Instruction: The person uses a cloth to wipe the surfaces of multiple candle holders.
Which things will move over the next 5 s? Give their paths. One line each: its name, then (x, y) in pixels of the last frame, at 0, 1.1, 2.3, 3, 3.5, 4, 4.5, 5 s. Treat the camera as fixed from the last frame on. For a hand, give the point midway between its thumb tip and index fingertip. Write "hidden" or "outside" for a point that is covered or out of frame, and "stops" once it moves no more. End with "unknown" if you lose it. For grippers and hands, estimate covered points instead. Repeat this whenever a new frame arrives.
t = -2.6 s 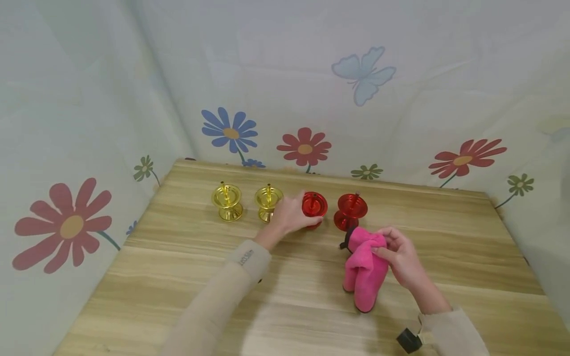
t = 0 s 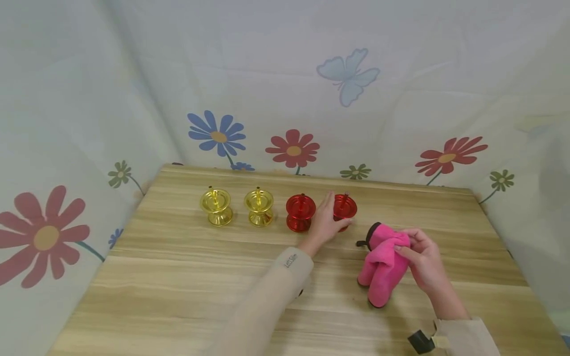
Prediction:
red candle holder: (344, 210) (350, 236) (351, 244) (342, 244) (341, 248) (334, 246) stops
pink cloth with black trim: (384, 262) (392, 251) (377, 269) (377, 253) (368, 256) (362, 257) (360, 256) (363, 269)
left hand: (335, 204) (347, 233) (350, 243) (343, 243) (345, 248) (340, 246) stops
right hand: (388, 239) (401, 229) (378, 236) (382, 218) (361, 225) (350, 244) (348, 240) (345, 242)

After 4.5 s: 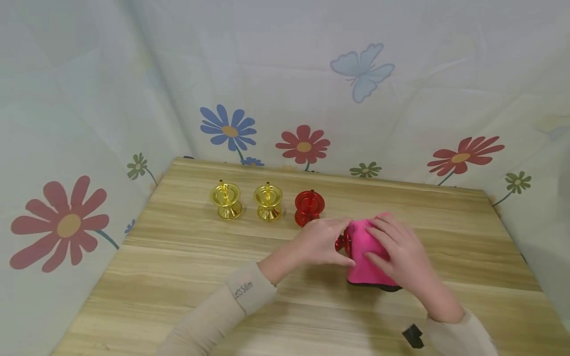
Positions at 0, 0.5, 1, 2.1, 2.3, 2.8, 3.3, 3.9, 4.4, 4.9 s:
red candle holder: (344, 242) (344, 243) (340, 242) (323, 240) (326, 235) (322, 243) (317, 237) (323, 238) (317, 231) (322, 233)
pink cloth with black trim: (369, 254) (372, 267) (370, 267) (354, 259) (355, 259) (356, 259) (356, 260) (355, 259) (366, 255) (357, 256)
left hand: (348, 242) (347, 245) (343, 242) (328, 236) (329, 236) (329, 239) (332, 237) (329, 236) (317, 228) (320, 223)
right hand: (357, 238) (354, 240) (352, 238) (337, 236) (337, 232) (336, 239) (336, 233) (336, 234) (351, 225) (349, 228)

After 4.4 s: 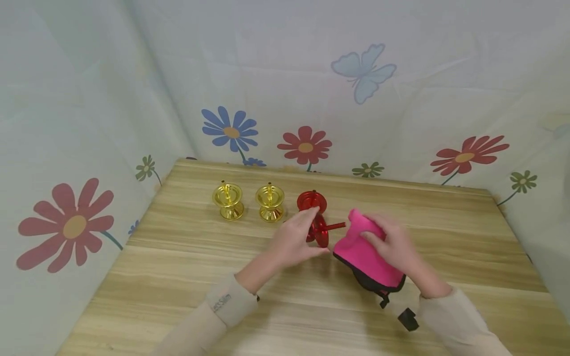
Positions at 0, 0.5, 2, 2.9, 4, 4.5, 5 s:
red candle holder: (319, 231) (324, 234) (326, 243) (326, 237) (318, 254) (325, 239) (317, 256)
pink cloth with black trim: (368, 255) (359, 256) (358, 271) (356, 268) (356, 276) (355, 272) (356, 278)
left hand: (319, 228) (322, 223) (328, 242) (325, 228) (325, 231) (330, 233) (323, 235)
right hand: (353, 225) (351, 228) (335, 235) (338, 229) (334, 239) (336, 233) (331, 241)

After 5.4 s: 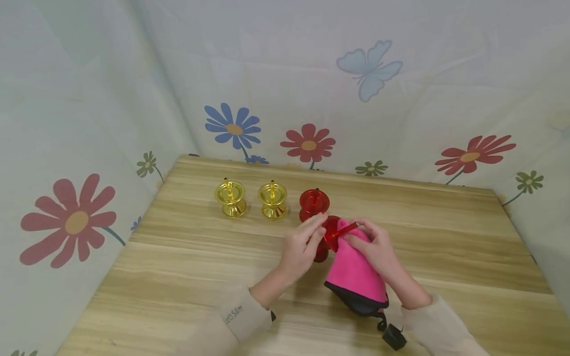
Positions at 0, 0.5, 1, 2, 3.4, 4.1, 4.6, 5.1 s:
red candle holder: (329, 237) (329, 234) (317, 254) (314, 261) (313, 219) (316, 216) (320, 222) (322, 230)
pink cloth with black trim: (356, 270) (360, 272) (359, 280) (356, 282) (348, 250) (328, 256) (334, 256) (341, 261)
left hand: (322, 223) (330, 227) (325, 229) (322, 245) (304, 206) (305, 208) stops
right hand: (338, 229) (339, 232) (332, 242) (327, 246) (355, 233) (331, 235) (335, 229) (343, 233)

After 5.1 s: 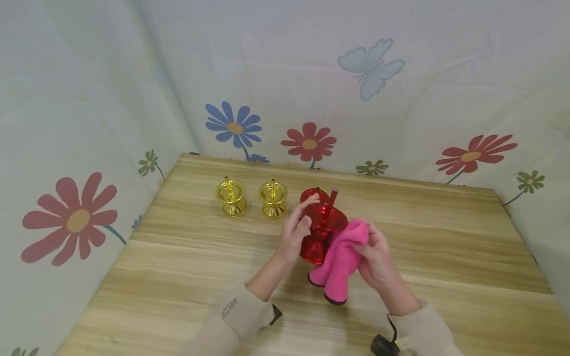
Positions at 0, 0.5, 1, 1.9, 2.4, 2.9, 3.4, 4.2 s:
red candle holder: (322, 229) (331, 228) (335, 226) (335, 225) (335, 240) (334, 232) (334, 236) (334, 228)
pink cloth with black trim: (341, 260) (349, 257) (353, 258) (353, 258) (363, 265) (356, 259) (359, 264) (356, 257)
left hand: (310, 207) (312, 208) (321, 213) (323, 215) (323, 220) (316, 216) (323, 221) (323, 216)
right hand: (343, 232) (352, 231) (355, 231) (353, 232) (360, 235) (354, 234) (358, 238) (352, 234)

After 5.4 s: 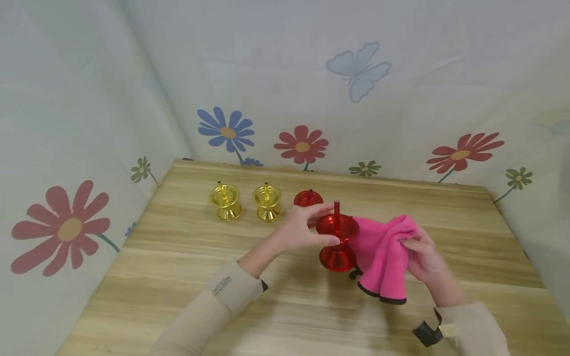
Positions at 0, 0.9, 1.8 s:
red candle holder: (338, 238) (356, 212) hidden
pink cloth with black trim: (383, 255) (491, 232) hidden
left hand: (330, 221) (351, 207) unknown
right hand: (387, 230) (493, 212) unknown

